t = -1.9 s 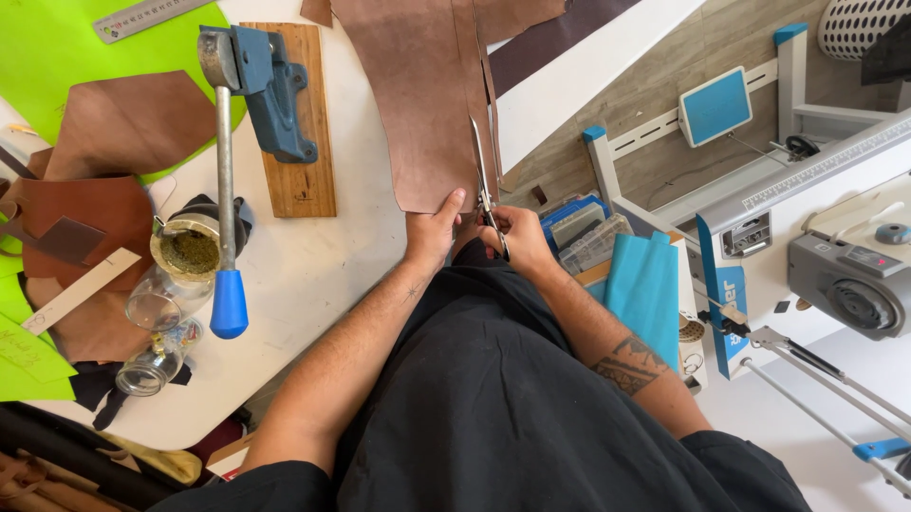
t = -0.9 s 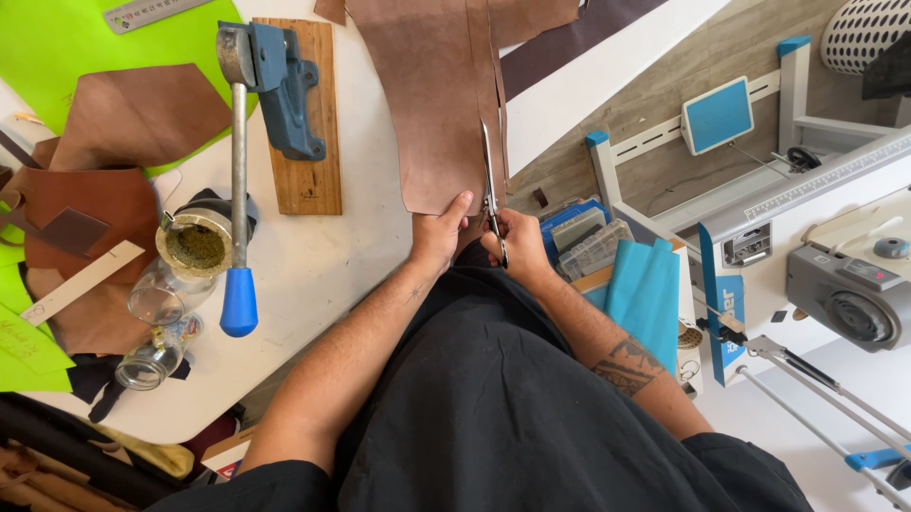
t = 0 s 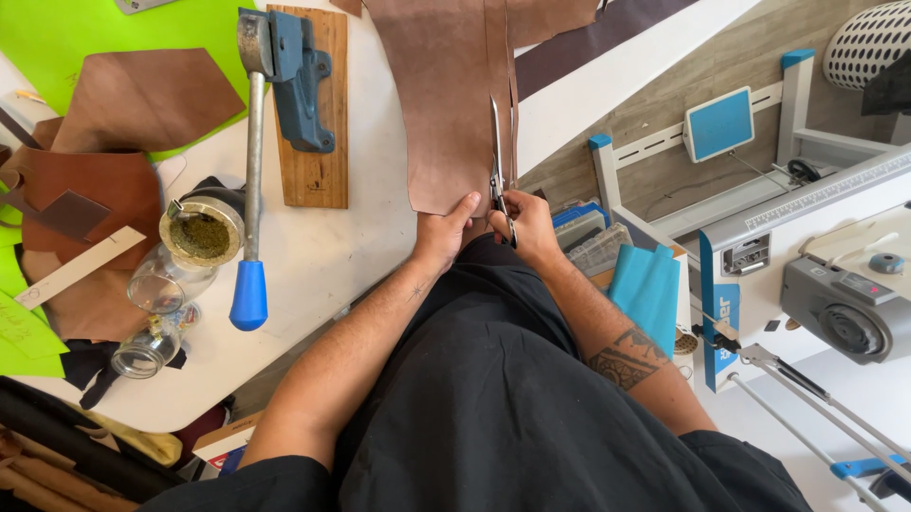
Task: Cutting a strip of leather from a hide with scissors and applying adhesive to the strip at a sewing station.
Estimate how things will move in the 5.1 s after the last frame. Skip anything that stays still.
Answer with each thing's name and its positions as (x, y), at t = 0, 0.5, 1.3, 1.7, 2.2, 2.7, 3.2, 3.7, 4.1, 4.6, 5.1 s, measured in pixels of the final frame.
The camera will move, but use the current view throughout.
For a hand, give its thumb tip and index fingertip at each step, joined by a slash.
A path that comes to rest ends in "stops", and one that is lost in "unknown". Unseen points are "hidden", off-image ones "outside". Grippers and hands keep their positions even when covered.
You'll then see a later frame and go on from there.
metal scissors: (498, 182) (498, 187) (497, 170) (496, 167) (494, 169) (493, 170) (498, 165) (499, 152) (498, 154) (495, 137) (495, 138)
large brown leather hide: (447, 82) (445, 81) (443, 79) (443, 80) (443, 80) (443, 75) (441, 73) (443, 73) (439, 69) (441, 58) (439, 52)
left hand: (479, 190)/(471, 207) (479, 190)/(471, 213) (478, 190)/(469, 211) (476, 190)/(467, 212) (477, 193)/(469, 215) (401, 145)/(371, 119) (452, 161)/(443, 102) stops
right hand: (493, 216)/(489, 212) (492, 223)/(490, 220) (488, 203)/(488, 205) (488, 201)/(487, 204) (491, 206)/(489, 207) (490, 208)/(484, 204) (492, 200)/(488, 195) (491, 185)/(486, 183) (495, 194)/(488, 190) (487, 175)/(484, 172) (489, 177)/(484, 173)

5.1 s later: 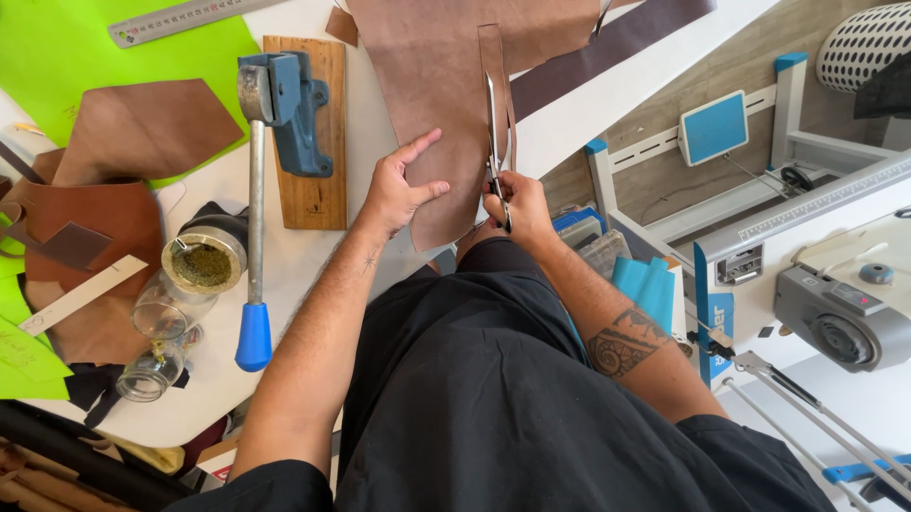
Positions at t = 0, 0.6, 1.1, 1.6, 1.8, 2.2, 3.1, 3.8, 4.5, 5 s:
metal scissors: (494, 164) (493, 163) (491, 148) (492, 155) (492, 146) (489, 132) (485, 121) (483, 126) (480, 102) (480, 107)
large brown leather hide: (438, 82) (436, 83) (433, 83) (435, 82) (433, 78) (431, 72) (428, 70) (429, 67) (428, 66) (433, 59)
right hand: (488, 201)/(483, 197) (487, 200)/(481, 194) (485, 188)/(480, 184) (489, 193)/(484, 189) (485, 185)/(481, 179) (480, 170)/(479, 170) (477, 162)/(477, 163) (483, 166)/(482, 168) (469, 137)/(472, 147) (477, 147)/(477, 151)

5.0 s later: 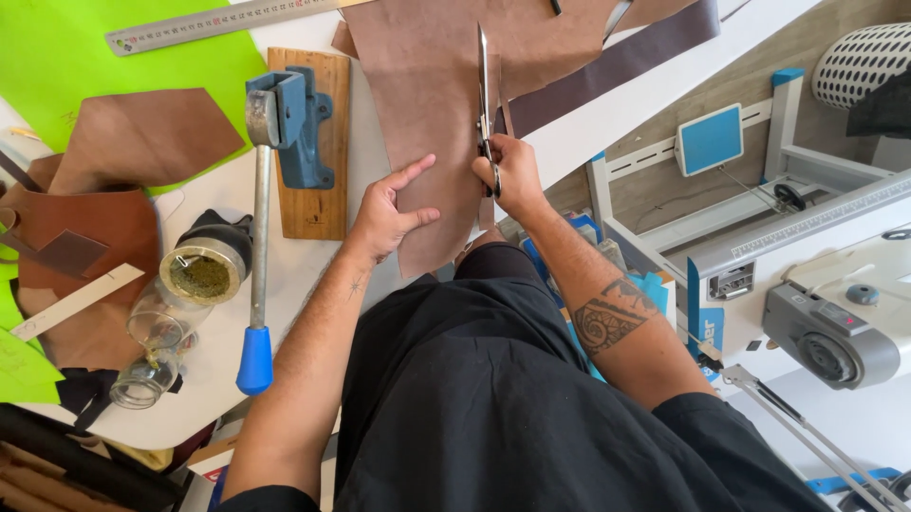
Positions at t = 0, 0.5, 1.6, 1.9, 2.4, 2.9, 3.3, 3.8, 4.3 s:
metal scissors: (484, 125) (484, 105) (503, 200) (529, 182) (550, 146) (567, 85) (567, 58) (539, 75) (515, 81)
brown leather strip: hidden hidden (486, 128) (491, 163) (487, 90) (472, 78) (476, 72) (493, 37) (516, 25)
large brown leather hide: (441, 85) (446, 70) outside stops
left hand: (443, 214)/(430, 153) (441, 216)/(428, 153) (411, 178)/(411, 153) (496, 102)/(466, 97) (478, 101)/(475, 96) (471, 86)/(466, 84) (474, 66)/(472, 60) (489, 20)/(464, 35) (512, 9)/(494, 16)
right hand: (479, 164)/(479, 168) (476, 144)/(476, 153) (499, 232)/(495, 228) (523, 212)/(518, 205) (555, 182)/(551, 177) (604, 114)/(604, 116) (591, 96)/(600, 65) (579, 108)/(584, 80) (545, 119)/(556, 94)

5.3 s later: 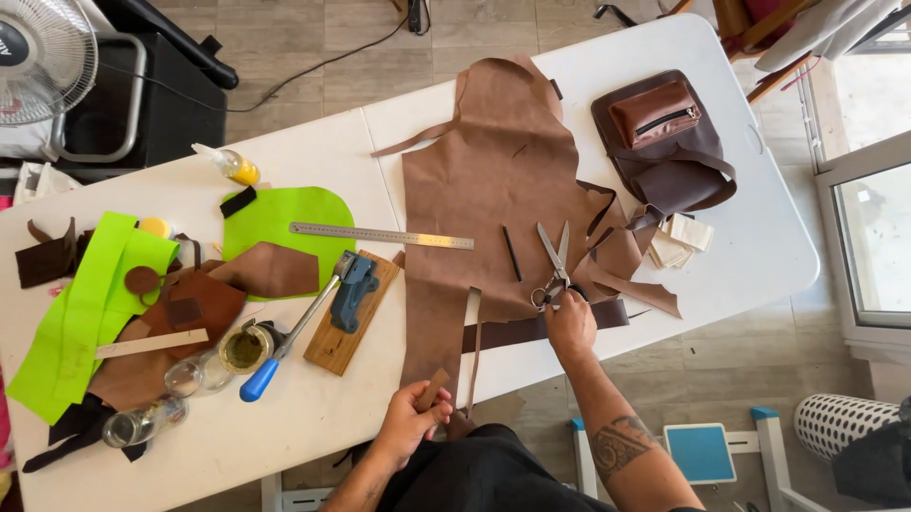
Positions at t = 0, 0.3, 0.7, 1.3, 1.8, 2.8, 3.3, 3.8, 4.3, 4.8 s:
brown leather strip: (433, 388) (445, 389) (447, 416) (476, 421) (586, 339) (585, 327) (531, 360) (598, 363) (696, 353) (904, 322)
left hand: (453, 404)/(448, 401) (448, 393)/(454, 406) (444, 428)/(428, 449) (417, 440)/(410, 454) (508, 368)/(510, 377) (513, 356)/(517, 352) (525, 398)/(505, 342) (573, 381)/(572, 390) (609, 378)/(607, 386) (782, 350)/(776, 354)
right hand: (550, 305)/(559, 305) (492, 369)/(494, 378) (472, 393)/(471, 398) (546, 389)/(541, 399) (657, 310)/(646, 315) (669, 298)/(662, 301) (572, 366)/(563, 368) (622, 351)/(620, 351) (776, 335)/(775, 331) outside

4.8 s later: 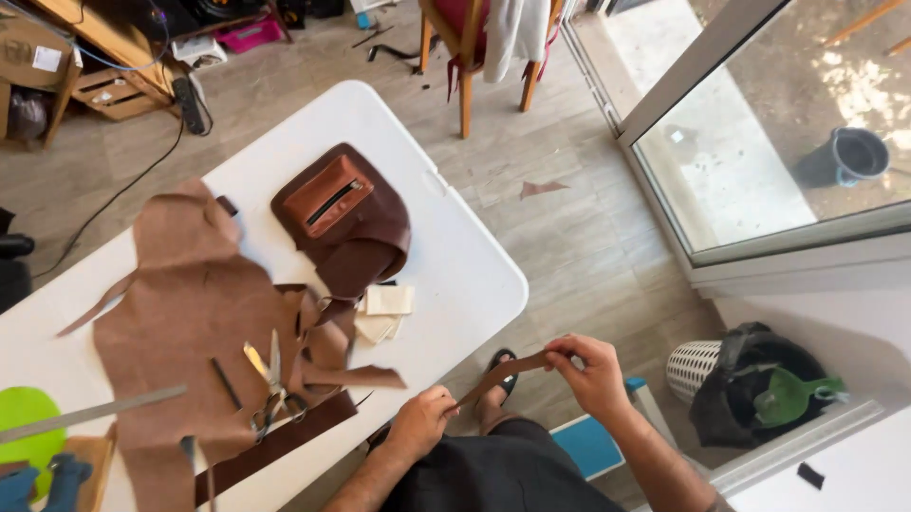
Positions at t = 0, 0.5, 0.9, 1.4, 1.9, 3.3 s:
brown leather strip: (501, 371) (572, 273) (632, 165) (542, 83) outside outside
left hand: (455, 410)/(454, 415) (564, 289)/(560, 243) (624, 180)/(624, 183) (540, 83)/(544, 81) outside outside
right hand: (546, 353)/(545, 352) (592, 271)/(588, 270) (655, 143)/(658, 143) (620, 61)/(621, 67) outside outside

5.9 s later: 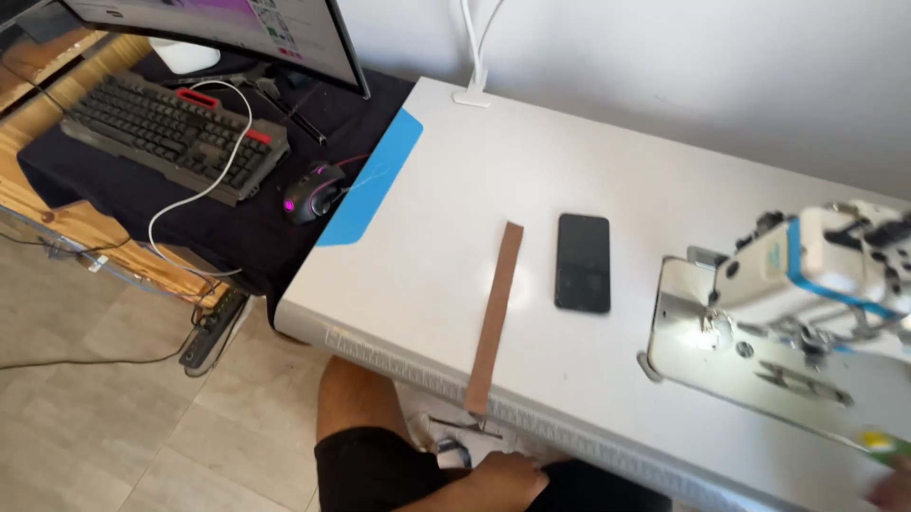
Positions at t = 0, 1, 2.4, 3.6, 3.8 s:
brown leather strip: (494, 317) (494, 317) (494, 317) (484, 331) (484, 333)
green glue tube: (897, 449) (596, 466) (658, 379) (695, 407) (650, 382)
small yellow cap: (874, 441) (537, 477) hidden (491, 213) (491, 213)
left hand: (534, 496)/(530, 491) (530, 473)/(537, 461) (476, 216)/(480, 215) (510, 365)/(538, 359) (550, 398)/(562, 382)
right hand: (845, 443)/(844, 461) (582, 467)/(567, 439) (637, 364)/(620, 352) (667, 392)/(657, 373) (618, 382)/(619, 363)

